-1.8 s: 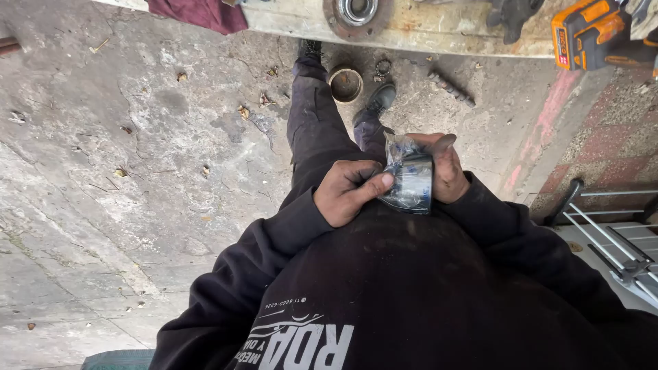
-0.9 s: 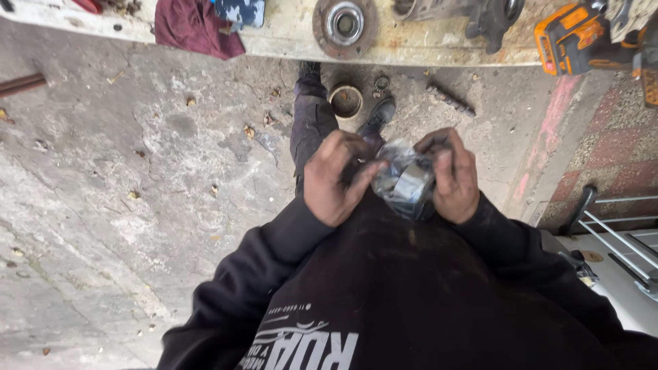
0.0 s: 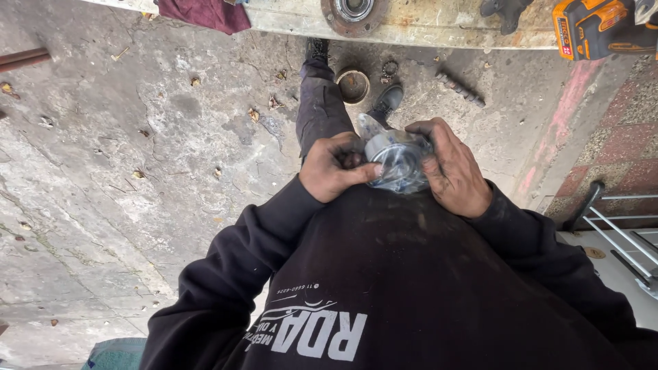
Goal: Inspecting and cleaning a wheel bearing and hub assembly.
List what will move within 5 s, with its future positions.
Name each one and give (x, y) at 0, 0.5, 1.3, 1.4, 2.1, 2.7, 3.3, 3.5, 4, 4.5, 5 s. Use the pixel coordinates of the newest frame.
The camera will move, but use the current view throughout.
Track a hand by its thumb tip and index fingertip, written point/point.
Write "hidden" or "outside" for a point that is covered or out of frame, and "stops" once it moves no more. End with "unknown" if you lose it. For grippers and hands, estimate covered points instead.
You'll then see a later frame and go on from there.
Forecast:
steel wheel bearing: (393, 161) (374, 134) (303, 12) (296, 2) (285, 2) outside stops
clear plastic bag: (396, 160) (407, 151) hidden hidden hidden hidden hidden hidden hidden hidden hidden
smartphone: hidden hidden outside outside outside outside outside outside outside outside (637, 139)
left hand: (379, 173)/(368, 163) (361, 151)/(349, 153) (324, 68)/(307, 43) (314, 56)/(308, 35) (312, 44)/(308, 31) (209, 6)/(205, 8) (203, 5)/outside outside unknown
right hand: (421, 157)/(413, 128) (441, 140)/(444, 138) outside outside (387, 81)/(389, 76) (367, 112)/(370, 106) (365, 108)/(370, 102) (367, 106)/(372, 100) (387, 108)/(392, 100) (414, 101)/(415, 91) (531, 144)/(527, 107)

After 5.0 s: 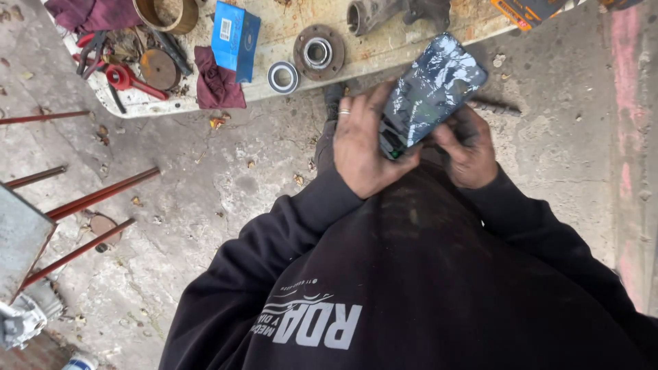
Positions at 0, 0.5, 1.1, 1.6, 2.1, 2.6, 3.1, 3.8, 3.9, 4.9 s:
smartphone: (430, 96) (491, 134) (508, 153) (398, 142) (385, 127) hidden hidden hidden hidden hidden
left hand: (411, 143)/(380, 75) (452, 177)/(445, 112) (454, 185)/(453, 121) (398, 191)/(353, 93) (381, 177)/(348, 86) (294, 184)/(292, 184) (340, 178)/(333, 164) (365, 125)/(354, 99) (375, 98)/(364, 68) (351, 21)/outside
right hand: (435, 130)/(429, 104) (478, 157)/(463, 134) (487, 162)/(475, 135) (433, 147)/(433, 99) (396, 149)/(404, 105) (340, 185)/(343, 178) (360, 197)/(366, 189) (484, 150)/(486, 134) (483, 145)/(486, 130) (455, 109)/(462, 103)

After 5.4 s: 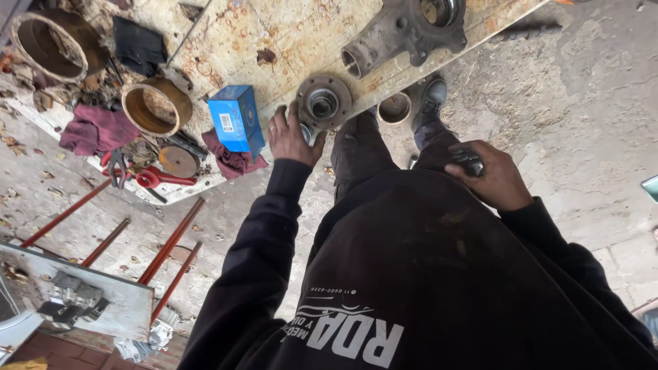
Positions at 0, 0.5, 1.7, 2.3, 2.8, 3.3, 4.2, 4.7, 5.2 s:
rusty flanged wheel hub: (324, 101) (312, 96) (372, 99) outside outside outside outside outside outside
left hand: (322, 134)/(291, 101) (328, 117)/(292, 68) (365, 101)/(347, 94) outside outside outside outside outside outside
right hand: (445, 170)/(455, 150) (458, 189)/(466, 172) (476, 173)/(492, 150) (657, 320)/outside outside outside outside outside outside

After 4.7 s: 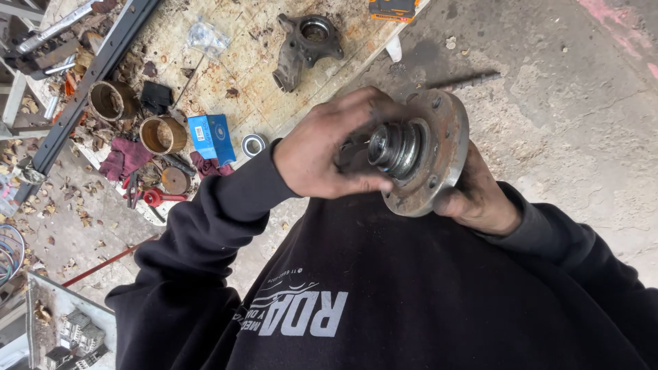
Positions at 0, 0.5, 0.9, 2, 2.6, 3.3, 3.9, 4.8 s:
rusty flanged wheel hub: (419, 152) (423, 160) (419, 161) (345, 152) (280, 153) (334, 165) (326, 161) (346, 178)
maroon rag: (210, 165) (210, 165) (210, 165) (233, 186) (211, 211) (269, 191) (261, 161) (290, 192)
left hand: (392, 190)/(406, 111) (379, 184)/(389, 134) (376, 179)/(385, 136) (238, 189)/(223, 195) (247, 216)/(241, 206) (319, 207)/(300, 168) (248, 150)/(269, 129) (338, 205)/(301, 162)
right hand: (455, 206)/(424, 119) (438, 222)/(425, 122) (400, 238)/(442, 96) (362, 171)/(330, 116) (286, 171)/(279, 130) (350, 192)/(324, 147) (342, 231)/(313, 103) (375, 231)/(336, 137)

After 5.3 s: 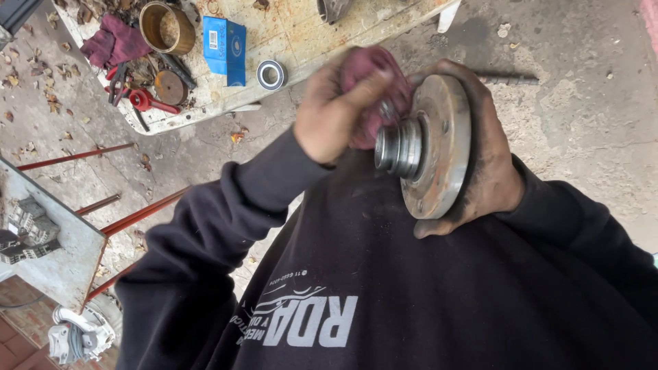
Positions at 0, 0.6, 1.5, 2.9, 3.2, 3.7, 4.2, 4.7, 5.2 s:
rusty flanged wheel hub: (433, 147) (457, 151) (444, 172) (447, 111) (418, 79) (340, 37) (314, 52) (327, 55) (330, 60)
maroon rag: (375, 92) (411, 110) (372, 135) (341, 164) (307, 157) (211, 88) (348, 58) (254, 20) (326, 76)
left hand: (385, 86)/(392, 73) (396, 194)/(420, 181) (343, 133)/(394, 119) (323, 171)/(334, 152) (266, 145)/(277, 140) (178, 105)/(164, 69) (277, 94)/(271, 53) outside (272, 83)/(257, 45)
right hand: (422, 238)/(446, 71) (430, 239)/(473, 85) (423, 245)/(484, 124) (509, 147)/(419, 59) (517, 49)/(379, 66) outside/(313, 30) (313, 8)/(297, 10) (397, 4)/(302, 45) (401, 7)/(279, 32)

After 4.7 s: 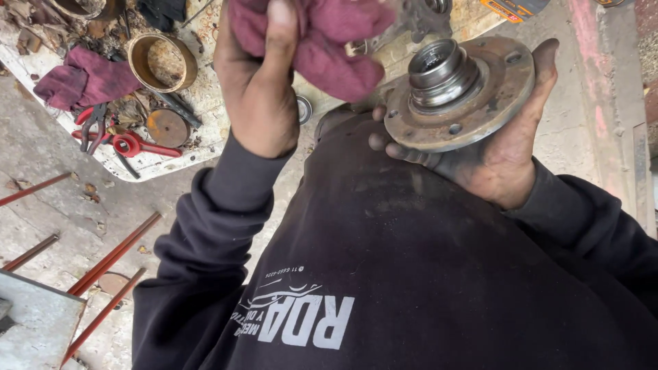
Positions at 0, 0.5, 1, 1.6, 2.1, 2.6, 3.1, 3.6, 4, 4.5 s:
rusty flanged wheel hub: (459, 92) (467, 99) (429, 133) (478, 109) (496, 90) (557, 137) (556, 156) (510, 195) (502, 195) (491, 193)
maroon rag: (324, 39) (409, 104) (438, 104) (197, 98) (189, 82) (196, 88) stops
left hand: (293, 22)/(296, 7) (416, 128)/(424, 89) (458, 114)/(452, 72) (151, 40)/(166, 50) (177, 57)/(155, 49) (259, 80)/(251, 75) (439, 52)/(425, 7) (482, 15)/outside (485, 17)/outside (472, 19)/outside
right hand: (579, 49)/(420, 78) (563, 48)/(412, 67) (494, 89)/(422, 55) (558, 126)/(421, 61) (630, 56)/(445, 69) outside/(515, 105) (629, 158)/(516, 140) (532, 174)/(482, 162) (514, 167)/(471, 158) (504, 167)/(466, 159)

